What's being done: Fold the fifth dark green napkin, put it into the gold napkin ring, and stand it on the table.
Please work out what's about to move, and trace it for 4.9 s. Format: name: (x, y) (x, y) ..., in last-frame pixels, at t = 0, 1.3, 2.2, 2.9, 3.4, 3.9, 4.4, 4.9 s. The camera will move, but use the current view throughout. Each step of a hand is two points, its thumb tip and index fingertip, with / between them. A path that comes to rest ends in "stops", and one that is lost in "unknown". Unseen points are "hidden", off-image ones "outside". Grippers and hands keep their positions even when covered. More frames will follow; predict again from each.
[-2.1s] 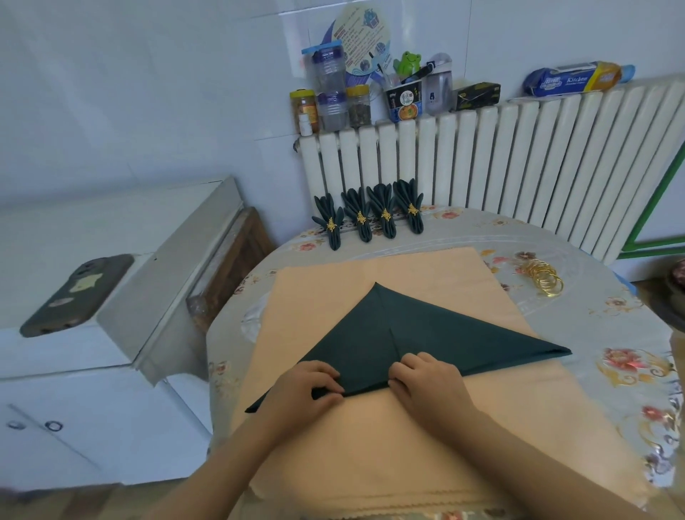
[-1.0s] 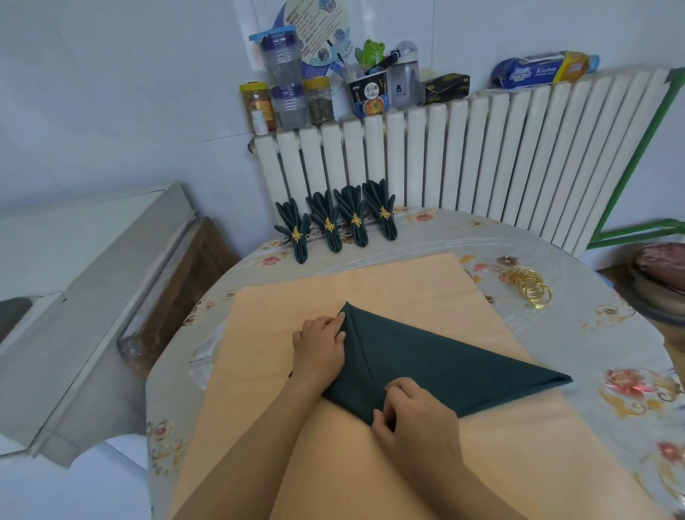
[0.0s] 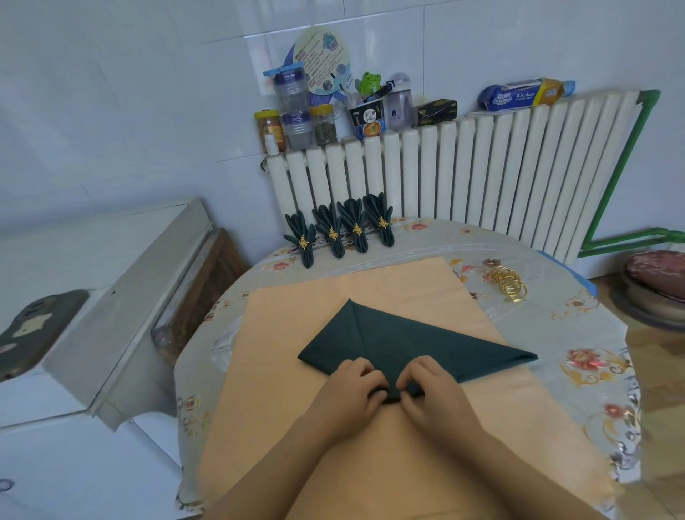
dark green cloth napkin: (391, 345) (373, 359) (360, 360) (364, 359) (362, 395) (360, 398) (361, 393) (374, 404)
left hand: (385, 384)/(387, 377) (396, 401)/(383, 416) (387, 397)/(389, 373) (369, 397)/(385, 384) (409, 426)/(402, 397) (339, 414)/(326, 426) (343, 392)/(320, 390) (399, 381)/(416, 365)
right hand: (404, 394)/(400, 391) (395, 317)/(390, 315) (376, 328)/(369, 311) (378, 440)/(379, 439) (434, 444)/(420, 443) (409, 423)/(425, 437) (407, 439)/(417, 433) (404, 405)/(409, 406)

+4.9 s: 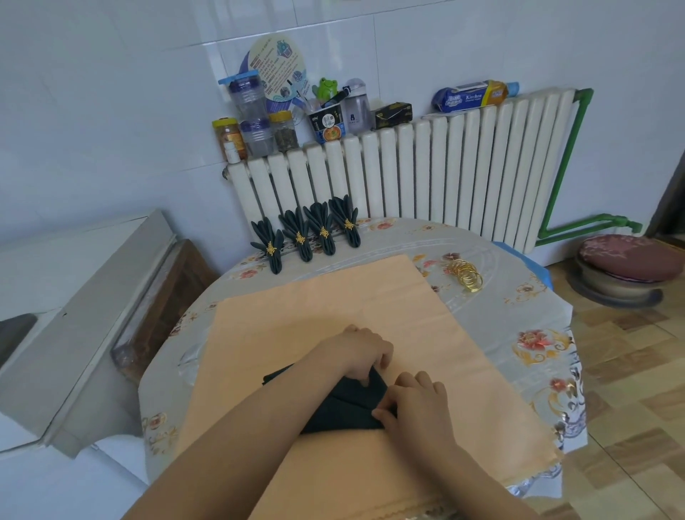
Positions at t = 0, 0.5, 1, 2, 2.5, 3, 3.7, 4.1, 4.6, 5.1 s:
dark green cloth napkin: (342, 400) (341, 405) (320, 397) (326, 411) (326, 416) (308, 366) (321, 415) (321, 415) (329, 420) (335, 388)
left hand: (367, 375)/(382, 358) (361, 378)/(356, 376) (345, 396)/(352, 385) (343, 408)/(344, 391) (341, 413)/(342, 395) (320, 411)/(328, 399) (314, 423)/(296, 401) (314, 417)/(308, 369) (339, 428)/(335, 405) (344, 382)/(342, 371)
right hand: (370, 397)/(375, 398) (375, 392)/(388, 378) (384, 429)/(372, 416) (365, 409)/(371, 379) (365, 404)/(369, 389) (389, 424)/(382, 409) (365, 408)/(365, 407) (366, 405)/(363, 406) (371, 420)/(379, 426) (377, 410)/(385, 408)

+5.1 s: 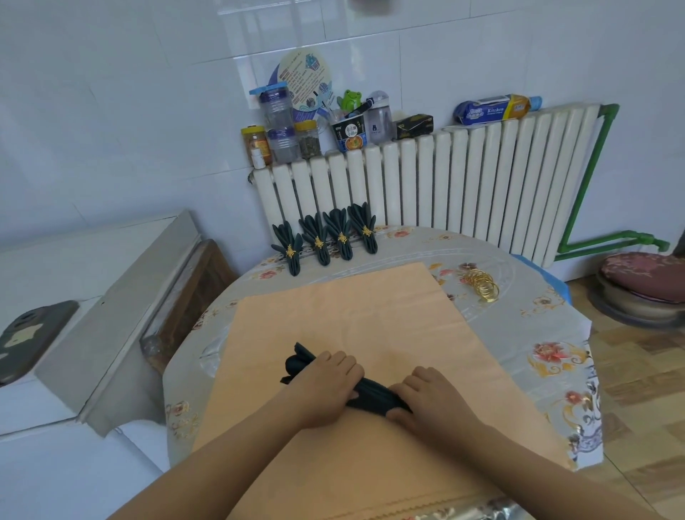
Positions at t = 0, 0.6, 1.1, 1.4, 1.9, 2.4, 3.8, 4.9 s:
dark green cloth napkin: (351, 387) (393, 309) (399, 301) (396, 304) (399, 326) (388, 362) (395, 282) (392, 222)
gold leaf napkin ring: hidden hidden (491, 288) (474, 292) (439, 328) (415, 365) (397, 284) (393, 224)
left hand: (360, 382)/(358, 372) (391, 301)/(389, 300) (397, 295)/(398, 294) (395, 297)/(393, 294) (403, 322)/(404, 318) (400, 360)/(403, 354) (382, 282)/(385, 287) (385, 223)/(382, 224)
right hand: (391, 411)/(398, 410) (464, 297)/(479, 284) (484, 291)/(502, 284) (465, 299)/(475, 285) (430, 346)/(440, 321) (402, 387)/(417, 358) (406, 278)/(402, 284) (400, 220)/(399, 227)

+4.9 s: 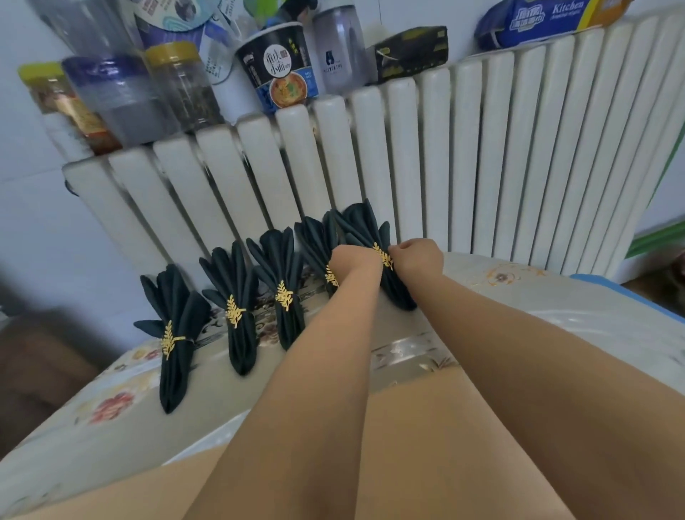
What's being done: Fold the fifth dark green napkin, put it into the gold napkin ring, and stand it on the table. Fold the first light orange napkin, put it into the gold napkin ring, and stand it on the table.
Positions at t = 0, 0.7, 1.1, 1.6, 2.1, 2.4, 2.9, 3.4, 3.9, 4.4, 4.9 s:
light orange cloth napkin: (396, 466) (396, 466) (396, 466) (396, 466) outside outside outside outside outside outside outside
left hand: (366, 255)/(360, 256) (370, 409)/(359, 374) outside unknown
right hand: (395, 247)/(394, 261) (430, 369)/(416, 345) outside unknown

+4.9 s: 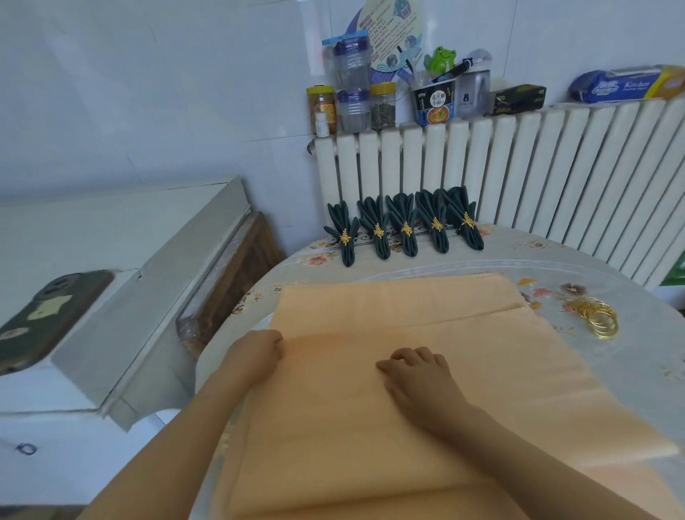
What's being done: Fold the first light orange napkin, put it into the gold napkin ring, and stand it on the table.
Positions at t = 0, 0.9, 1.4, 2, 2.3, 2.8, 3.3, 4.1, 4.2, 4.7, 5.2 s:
light orange cloth napkin: (417, 397) (422, 379) (421, 382) (424, 389) (425, 395) (421, 397) (418, 400) (419, 410) stops
left hand: (276, 347)/(277, 355) (347, 438)/(348, 395) (355, 456)/(350, 407) (397, 403)/(396, 365) (407, 368)/(403, 337) (408, 365)/(405, 334) (408, 365)/(404, 333) (415, 360)/(405, 332) (418, 360)/(406, 334) (430, 368)/(400, 327) (425, 372)/(417, 339)
right hand: (384, 372)/(372, 352) (414, 417)/(394, 406) (411, 442)/(400, 413) (414, 461)/(405, 453) (415, 465)/(403, 454) (465, 348)/(452, 330) (472, 322)/(471, 312) (470, 389)/(452, 384) (460, 436)/(447, 422) (452, 464)/(448, 462) (431, 493)/(428, 477)

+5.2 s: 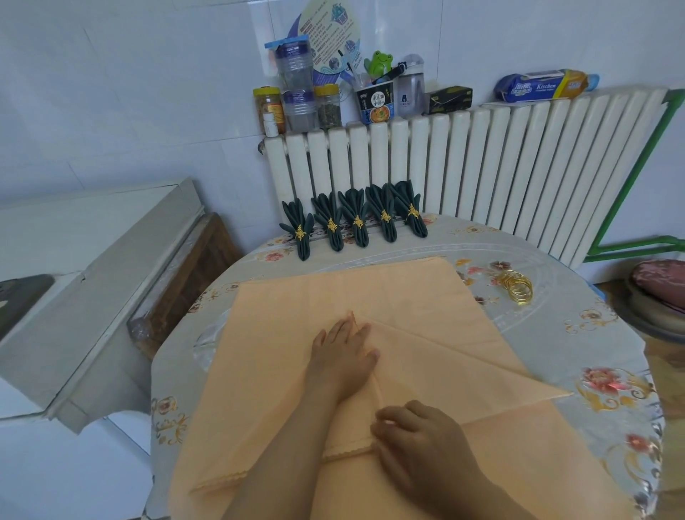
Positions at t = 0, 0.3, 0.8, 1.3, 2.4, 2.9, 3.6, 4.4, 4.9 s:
light orange cloth napkin: (377, 388) (380, 388) (373, 387) (383, 376) (396, 377) (395, 374) (386, 374) (374, 383) (366, 377)
left hand: (373, 346)/(367, 318) (366, 358)/(364, 334) (307, 461)/(301, 459) (333, 356)/(339, 358) (345, 323)/(350, 306) (345, 320)/(348, 302) (413, 436)/(404, 411) (407, 433)/(393, 446) (407, 431)/(403, 396)
right hand: (374, 443)/(373, 431) (374, 451)/(384, 438) (382, 448)/(387, 441) (370, 431)/(389, 438) (382, 415)/(384, 419) (377, 415)/(382, 428) (448, 440)/(446, 436) (408, 349)/(396, 348) (386, 352)/(378, 333)

